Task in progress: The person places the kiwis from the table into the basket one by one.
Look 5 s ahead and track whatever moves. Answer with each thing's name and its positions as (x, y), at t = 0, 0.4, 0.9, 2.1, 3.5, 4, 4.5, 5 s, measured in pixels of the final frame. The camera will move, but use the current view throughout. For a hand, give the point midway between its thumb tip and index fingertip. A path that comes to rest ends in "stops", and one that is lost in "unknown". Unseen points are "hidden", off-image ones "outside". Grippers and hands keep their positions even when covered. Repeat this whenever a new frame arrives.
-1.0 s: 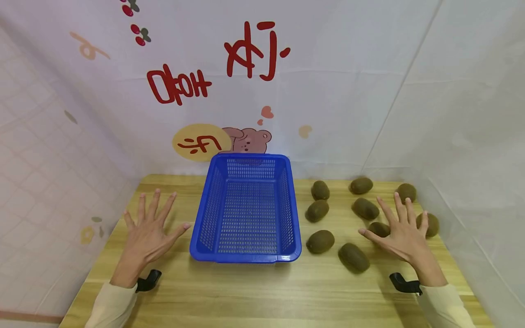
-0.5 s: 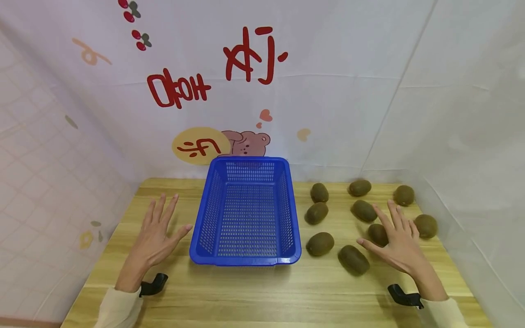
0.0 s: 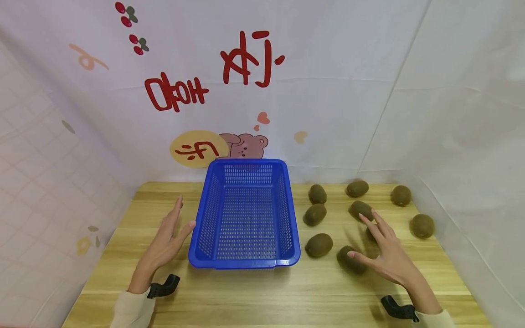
brown kiwi: (350, 260) (350, 260) (351, 259) (353, 251) (322, 225) (310, 217) (291, 212) (276, 211)
left hand: (186, 210) (196, 208) (200, 212) stops
right hand: (359, 236) (353, 245) (348, 255) (347, 249) (319, 224) (305, 215) (285, 211) (269, 210)

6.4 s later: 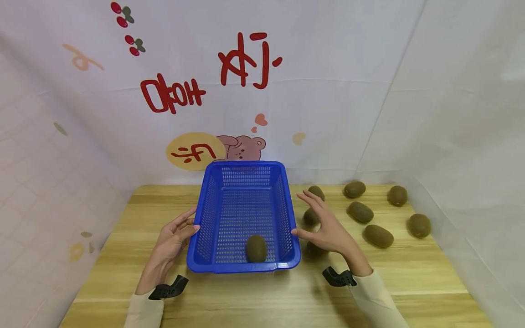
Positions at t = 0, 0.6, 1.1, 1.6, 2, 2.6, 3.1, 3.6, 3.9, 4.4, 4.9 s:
brown kiwi: (316, 248) (316, 248) (316, 248) (318, 249) (317, 245) (316, 232) (316, 218) (310, 210) (302, 205) (286, 201) (273, 205)
right hand: (298, 214) (312, 228) (314, 245) (314, 248) (313, 244) (313, 232) (314, 219) (306, 208) (297, 204) (279, 202) (267, 204)

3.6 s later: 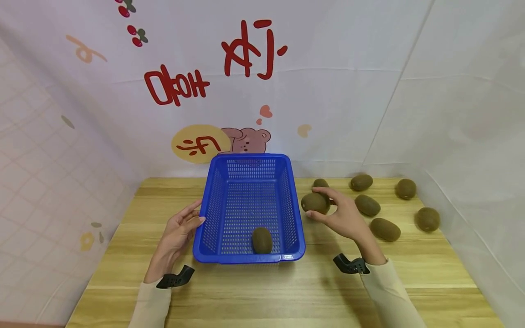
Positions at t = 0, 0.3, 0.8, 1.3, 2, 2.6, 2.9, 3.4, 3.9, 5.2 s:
brown kiwi: (315, 203) (307, 198) (291, 194) (278, 198) (259, 187) stops
brown kiwi: (314, 216) (314, 216) (314, 216) (314, 216) (314, 216) (314, 216) (314, 216) (314, 216) (319, 210) (321, 205)
right hand: (311, 202) (301, 198) (283, 195) (272, 198) (282, 196) (300, 194) (307, 196) (316, 201) (316, 207) (319, 204)

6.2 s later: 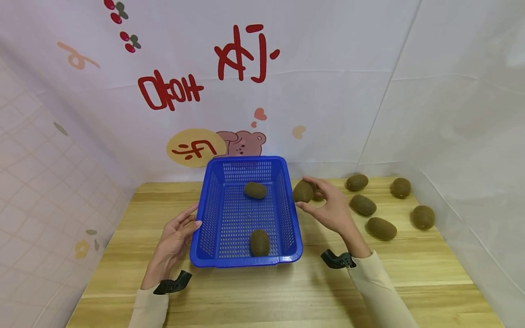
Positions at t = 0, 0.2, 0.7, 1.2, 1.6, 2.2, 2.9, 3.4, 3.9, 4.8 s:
brown kiwi: (304, 191) (298, 189) (284, 189) (273, 198) (262, 214) stops
right hand: (301, 191) (296, 189) (280, 190) (270, 198) (275, 198) (291, 191) (304, 184) (310, 181) (315, 183) (319, 187)

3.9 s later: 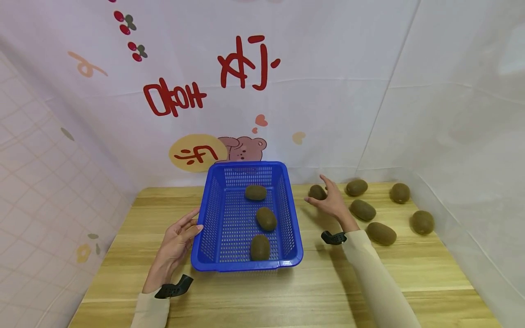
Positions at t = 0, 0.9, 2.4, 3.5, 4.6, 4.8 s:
brown kiwi: (317, 193) (316, 194) (303, 188) (283, 209) (264, 231) (264, 231)
right hand: (315, 187) (319, 192) (303, 187) (282, 210) (293, 210) (301, 207)

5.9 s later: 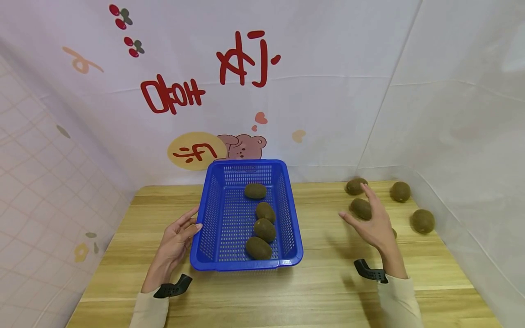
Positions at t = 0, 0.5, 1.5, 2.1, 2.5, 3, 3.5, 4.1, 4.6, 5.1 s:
brown kiwi: (393, 233) (393, 233) (381, 231) (381, 225) (372, 219) (356, 212) (337, 201) (324, 190) (312, 183) (297, 179)
right hand: (354, 199) (372, 205) (377, 227) (376, 221) (368, 215) (351, 208) (331, 198) (317, 187) (303, 181) (288, 178)

